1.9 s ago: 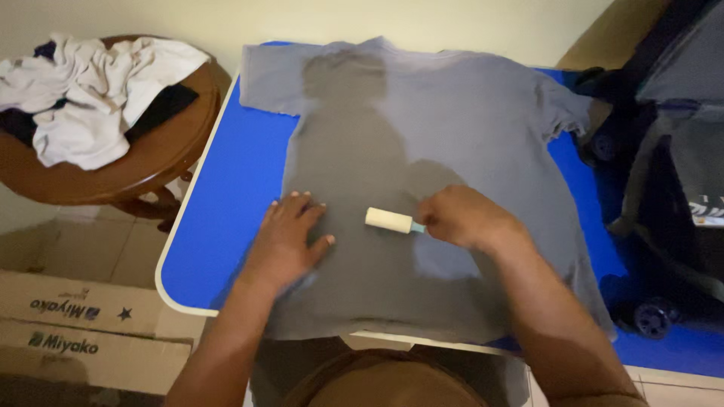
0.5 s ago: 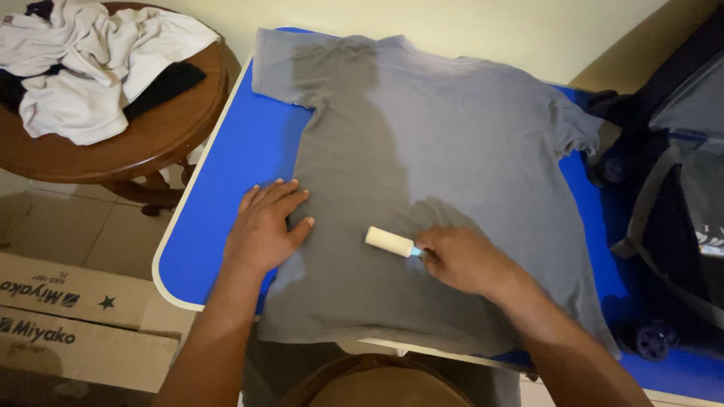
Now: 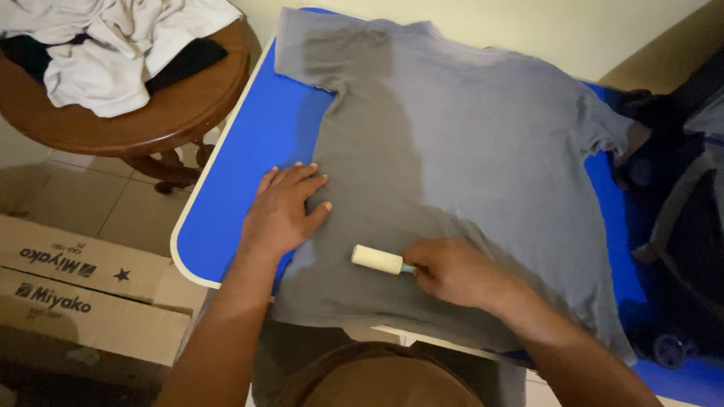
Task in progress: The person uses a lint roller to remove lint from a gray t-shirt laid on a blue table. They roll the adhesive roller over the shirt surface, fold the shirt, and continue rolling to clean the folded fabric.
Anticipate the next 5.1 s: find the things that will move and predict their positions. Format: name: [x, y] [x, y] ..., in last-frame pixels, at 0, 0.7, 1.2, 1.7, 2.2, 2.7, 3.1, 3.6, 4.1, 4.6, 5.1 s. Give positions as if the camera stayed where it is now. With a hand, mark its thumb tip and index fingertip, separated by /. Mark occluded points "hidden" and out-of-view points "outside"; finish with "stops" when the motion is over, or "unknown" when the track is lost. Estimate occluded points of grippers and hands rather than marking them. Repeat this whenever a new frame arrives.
gray t-shirt: [452, 181] [452, 181] [452, 181] [452, 181] [452, 181] [452, 181] [452, 181] [425, 169] [439, 181] [436, 193] [443, 192]
lint roller with light blue handle: [395, 265] [388, 245] [577, 241] [635, 242] [660, 222] [630, 249] stops
left hand: [325, 207]/[322, 178] [323, 212]/[320, 177] [455, 263]/[464, 229] [553, 266]/[571, 230] [534, 234]/[541, 204] [317, 73]/[304, 50] [307, 59]/[280, 35] [290, 45]/[284, 33] [425, 36]/[415, 12] [410, 140]/[396, 114] [423, 127]/[421, 127]
right hand: [418, 273]/[411, 264] [415, 258]/[404, 248] [588, 266]/[584, 258] [632, 265]/[632, 264] [600, 221]/[621, 220] [427, 96]/[426, 82] [378, 63]/[395, 39] [372, 61]/[390, 34] [424, 3]/[416, 15] [461, 46]/[461, 52] [477, 45]/[484, 56]

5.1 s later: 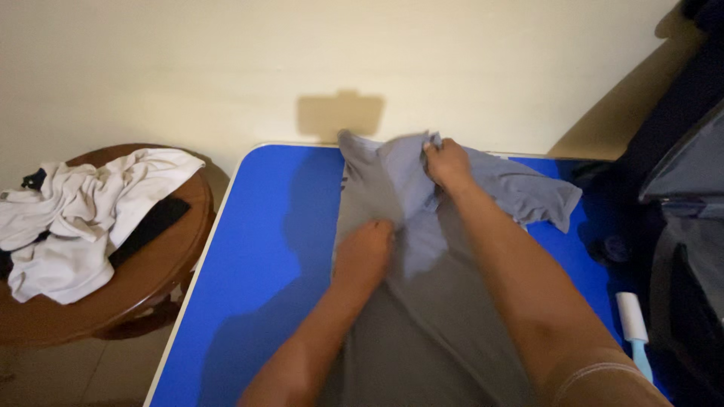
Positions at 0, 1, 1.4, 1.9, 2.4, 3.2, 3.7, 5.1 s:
gray t-shirt: [430, 283] [425, 292] [417, 292] [440, 278] [439, 278] [434, 288] [428, 298] [428, 267]
left hand: [387, 238]/[386, 236] [337, 319]/[329, 299] [318, 374]/[307, 351] [406, 400]/[388, 358] outside/[409, 403] outside/[373, 366] [371, 281]/[363, 262] [382, 187]/[374, 169]
right hand: [426, 144]/[436, 149] [398, 241]/[393, 232] [390, 247]/[380, 238] [383, 284]/[392, 253] [415, 254]/[417, 234] [372, 315]/[386, 260] [385, 242]/[391, 219] [416, 188]/[416, 176]

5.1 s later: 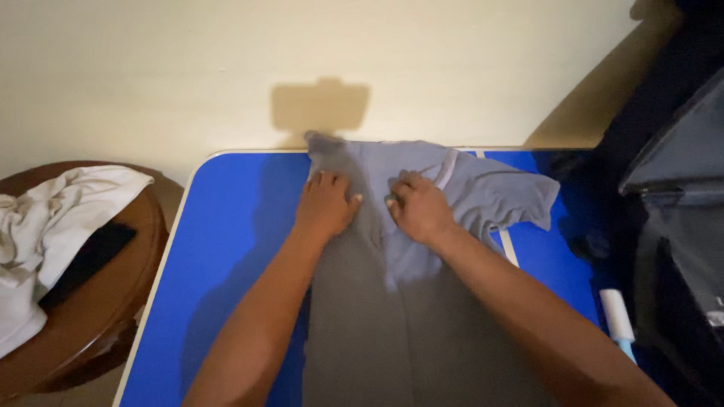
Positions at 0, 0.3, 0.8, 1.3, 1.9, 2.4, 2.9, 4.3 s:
gray t-shirt: [407, 277] [407, 286] [404, 291] [406, 291] [395, 292] [395, 292] [395, 292] [378, 289]
left hand: [353, 197]/[343, 177] [355, 207]/[338, 176] [362, 227]/[344, 198] [361, 229]/[342, 198] [343, 233]/[325, 198] [352, 283]/[331, 239] outside/[334, 370] [473, 302]/[475, 256]
right hand: [389, 197]/[389, 183] [412, 206]/[417, 195] [416, 210]/[413, 204] [382, 225]/[390, 191] [365, 224]/[383, 185] [358, 257]/[372, 215] [355, 369]/[350, 305] [493, 210]/[496, 189]

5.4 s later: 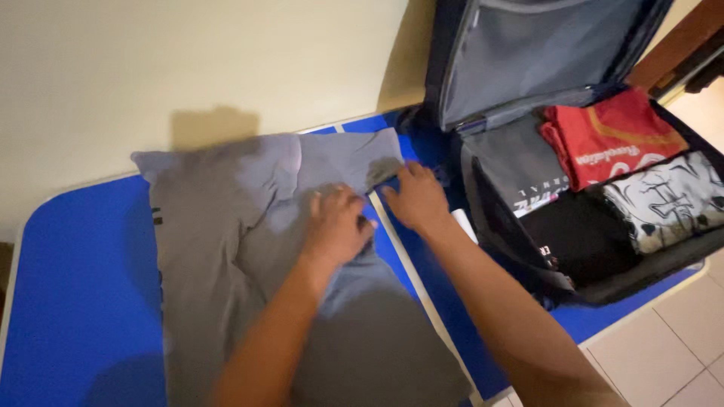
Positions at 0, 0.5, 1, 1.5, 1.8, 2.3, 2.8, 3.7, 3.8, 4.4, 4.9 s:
lint roller with light blue handle: [466, 227] [469, 231] [404, 182] [369, 155] [382, 143] [387, 139] [391, 146] [386, 159] [387, 163] [376, 163] [368, 166]
left hand: [369, 224]/[360, 200] [392, 258]/[380, 239] [399, 324]/[401, 299] [209, 257]/[189, 242] [194, 258]/[176, 234] [196, 260]/[172, 237] [197, 260]/[172, 237] [194, 258]/[170, 235] stops
right hand: [386, 189]/[400, 168] [470, 256]/[474, 236] [421, 194]/[412, 177] [377, 160]/[376, 153] [395, 148]/[393, 143] [397, 145]/[396, 146] [401, 151]/[400, 151] [398, 162]/[388, 155] [399, 165]/[394, 160] [384, 166]/[382, 162] [376, 166]/[372, 163]

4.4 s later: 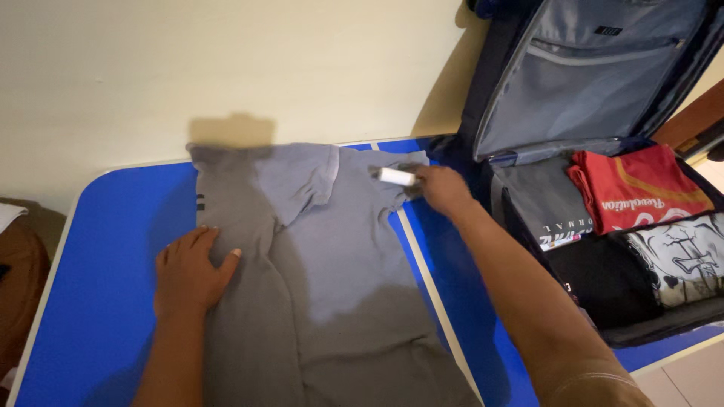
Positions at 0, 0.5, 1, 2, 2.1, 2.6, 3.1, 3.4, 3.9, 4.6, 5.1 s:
lint roller with light blue handle: [407, 179] [398, 181] [378, 171] [342, 165] [341, 161] [350, 165] [353, 178] [356, 192] [370, 194] [363, 201] [302, 189]
left hand: [234, 252]/[213, 229] [234, 252]/[213, 228] [237, 252]/[217, 225] [280, 238]/[264, 206] [279, 238]/[262, 206] [277, 238]/[260, 207] [280, 242]/[262, 210] stops
right hand: [419, 182]/[417, 178] [411, 181]/[407, 178] [397, 170]/[386, 161] [359, 163]/[352, 161] [359, 163]/[351, 159] [363, 168]/[353, 157] [365, 185]/[365, 177] [370, 190]/[367, 188] [388, 196]/[380, 190] [382, 200]/[376, 196] [319, 189]/[317, 187]

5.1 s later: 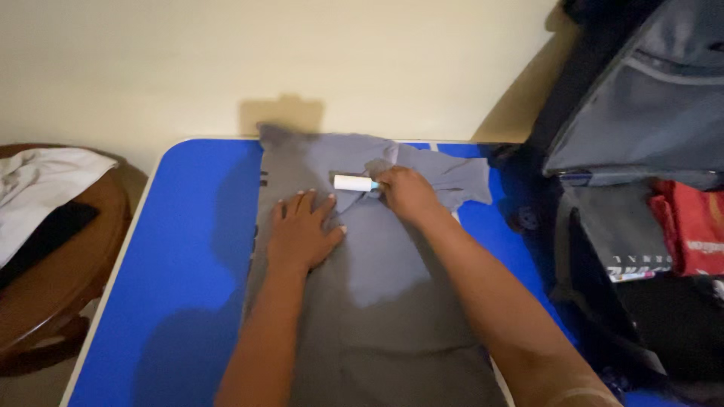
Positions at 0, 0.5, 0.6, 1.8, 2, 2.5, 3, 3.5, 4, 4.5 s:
lint roller with light blue handle: [364, 184] [377, 163] [378, 160] [375, 210] [383, 221] [381, 229] [392, 226] [424, 234] [445, 223] [443, 227]
left hand: [339, 232]/[328, 197] [343, 231]/[330, 196] [342, 231]/[329, 195] [335, 230]/[325, 204] [336, 247]/[322, 215] [332, 245]/[330, 221] [344, 256]/[334, 222] stops
right hand: [381, 187]/[379, 184] [392, 177]/[389, 168] [391, 171]/[388, 163] [394, 211]/[388, 207] [399, 226]/[398, 220] [396, 235]/[394, 229] [410, 238]/[408, 231] [451, 238]/[440, 233] [464, 228]/[454, 221] [467, 234]/[459, 227]

